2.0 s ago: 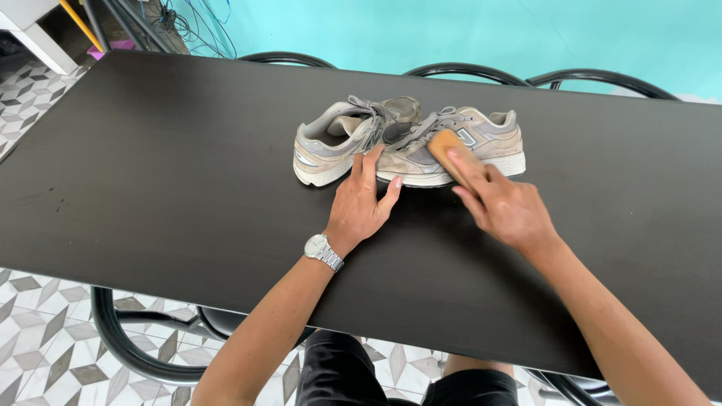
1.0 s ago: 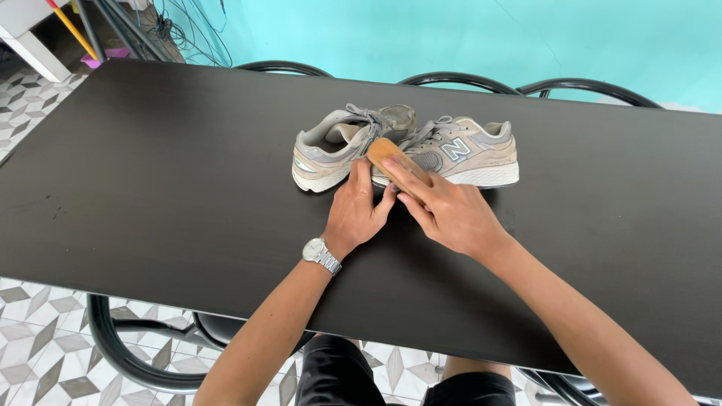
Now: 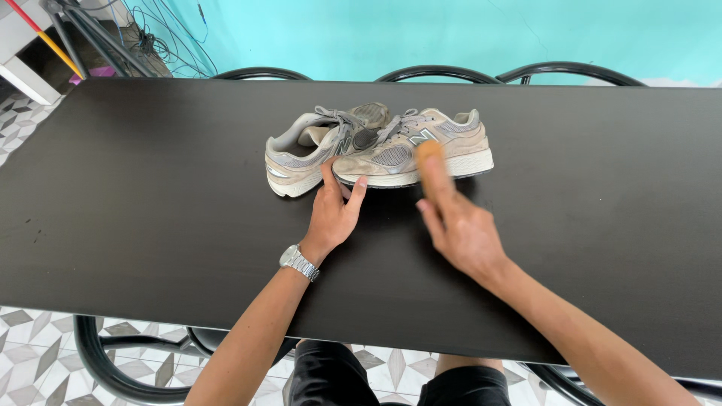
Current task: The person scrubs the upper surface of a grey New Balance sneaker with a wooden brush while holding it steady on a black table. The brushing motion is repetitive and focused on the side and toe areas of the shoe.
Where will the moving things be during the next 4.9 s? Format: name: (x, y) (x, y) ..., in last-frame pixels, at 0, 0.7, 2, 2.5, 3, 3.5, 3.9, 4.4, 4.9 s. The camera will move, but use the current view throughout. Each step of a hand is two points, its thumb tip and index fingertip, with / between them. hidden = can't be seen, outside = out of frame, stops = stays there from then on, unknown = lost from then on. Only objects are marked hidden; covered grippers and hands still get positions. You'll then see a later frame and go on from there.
wooden shoe brush: (434, 174) (473, 156) (386, 166) (479, 153) (498, 147) (484, 140) (463, 144) (474, 144) (492, 149)
right hand: (422, 204)/(433, 159) (456, 181)/(477, 139) (386, 197)/(374, 168) (462, 178)/(476, 137) (482, 168)/(495, 128) (473, 168)/(477, 126) (449, 176)/(449, 140) (459, 175)/(460, 137) (470, 173)/(498, 132)

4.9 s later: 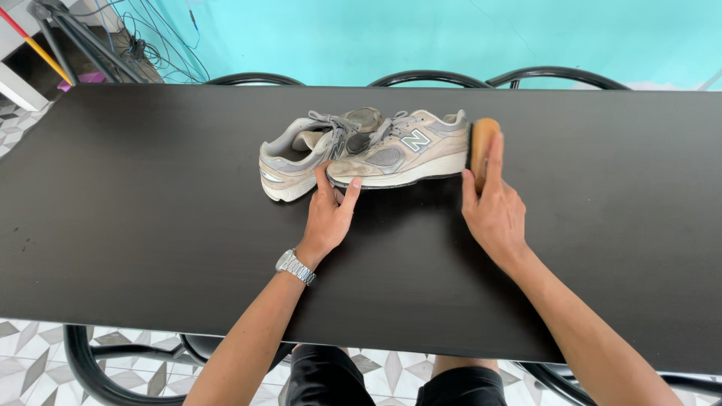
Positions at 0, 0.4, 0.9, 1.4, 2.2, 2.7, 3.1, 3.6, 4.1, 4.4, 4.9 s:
wooden shoe brush: (483, 152) (396, 201) (494, 157) (415, 195) (452, 164) (360, 165) (388, 169) (487, 155) (387, 167) (375, 170) (483, 147)
right hand: (462, 175)/(489, 136) (397, 230)/(400, 180) (478, 172)/(505, 140) (408, 222)/(412, 175) (442, 187)/(464, 144) (369, 190)/(344, 159) (397, 198)/(377, 165) (475, 173)/(491, 132) (383, 195)/(386, 148) (380, 204)/(367, 168) (468, 167)/(483, 128)

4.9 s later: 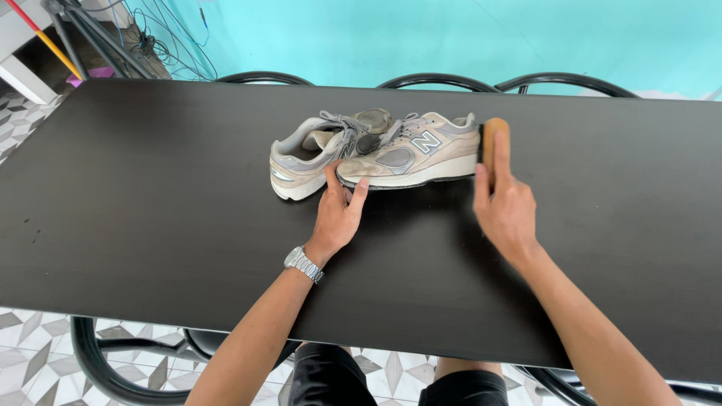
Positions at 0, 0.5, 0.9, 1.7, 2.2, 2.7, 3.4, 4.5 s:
wooden shoe brush: (494, 152) (487, 148) (423, 179) (422, 176) (438, 166) (487, 151) (424, 173) (418, 179)
right hand: (478, 172)/(495, 133) (477, 172)/(487, 132) (421, 205)/(422, 164) (420, 203)/(416, 163) (430, 194)/(435, 153) (471, 172)/(486, 134) (428, 200)/(428, 161) (420, 205)/(415, 169)

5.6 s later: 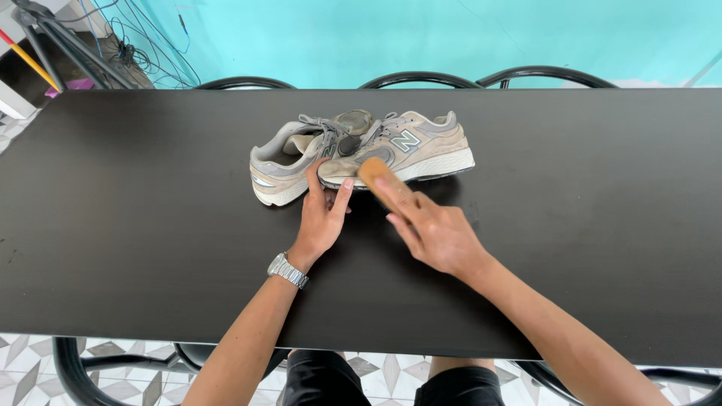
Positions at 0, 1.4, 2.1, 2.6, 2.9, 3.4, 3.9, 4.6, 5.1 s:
wooden shoe brush: (387, 188) (428, 172) (403, 195) (454, 164) (480, 161) (450, 175) (401, 198) (349, 178) (493, 165)
right hand: (390, 221)/(385, 187) (417, 198)/(435, 151) (395, 220)/(413, 167) (443, 186)/(459, 140) (473, 167)/(487, 143) (427, 192)/(464, 152) (395, 223)/(404, 174) (363, 202)/(338, 174) (489, 183)/(482, 152)

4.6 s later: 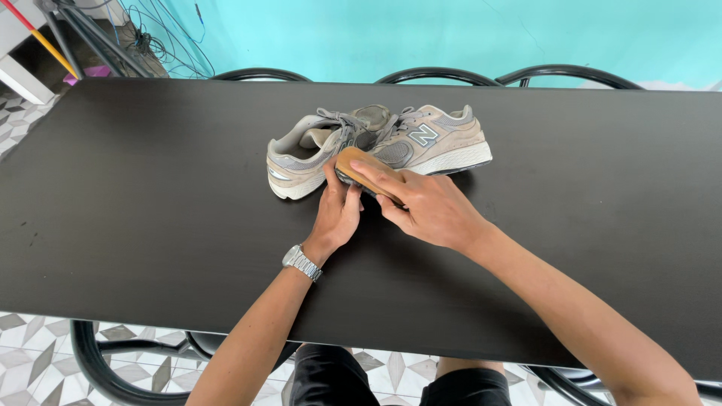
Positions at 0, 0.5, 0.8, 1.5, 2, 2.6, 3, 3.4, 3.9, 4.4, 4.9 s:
wooden shoe brush: (368, 174) (514, 165) (493, 157) (493, 139) (449, 156) (453, 149) (451, 163) (484, 148) (488, 145) (475, 147) (441, 165)
right hand: (381, 198)/(357, 169) (509, 184)/(503, 152) (482, 178)/(499, 137) (480, 162)/(490, 120) (441, 187)/(444, 145) (446, 182)/(452, 139) (441, 190)/(457, 148) (467, 174)/(482, 131) (476, 171)/(485, 129) (463, 178)/(466, 137) (440, 197)/(437, 154)

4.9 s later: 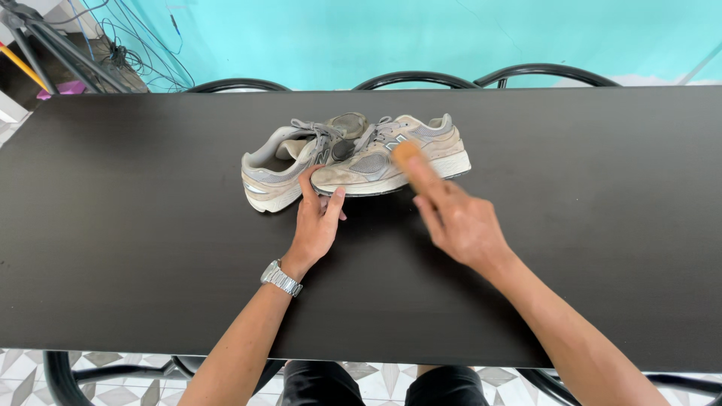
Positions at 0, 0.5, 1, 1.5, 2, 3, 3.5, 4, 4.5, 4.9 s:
wooden shoe brush: (416, 170) (420, 188) (465, 168) (475, 161) (445, 175) (388, 162) (475, 149) (397, 193) (432, 156) (467, 159)
left hand: (339, 188)/(324, 169) (340, 187)/(323, 171) (344, 192)/(324, 172) (354, 173)/(325, 159) (351, 180)/(325, 163) (349, 168)/(324, 157) (350, 172)/(324, 160) stops
right hand: (417, 202)/(412, 160) (413, 213)/(422, 163) (450, 189)/(478, 145) (465, 174)/(484, 139) (434, 195)/(449, 148) (387, 185)/(391, 140) (459, 161)/(483, 125) (392, 217)/(389, 172) (426, 181)/(423, 141) (450, 171)/(472, 133)

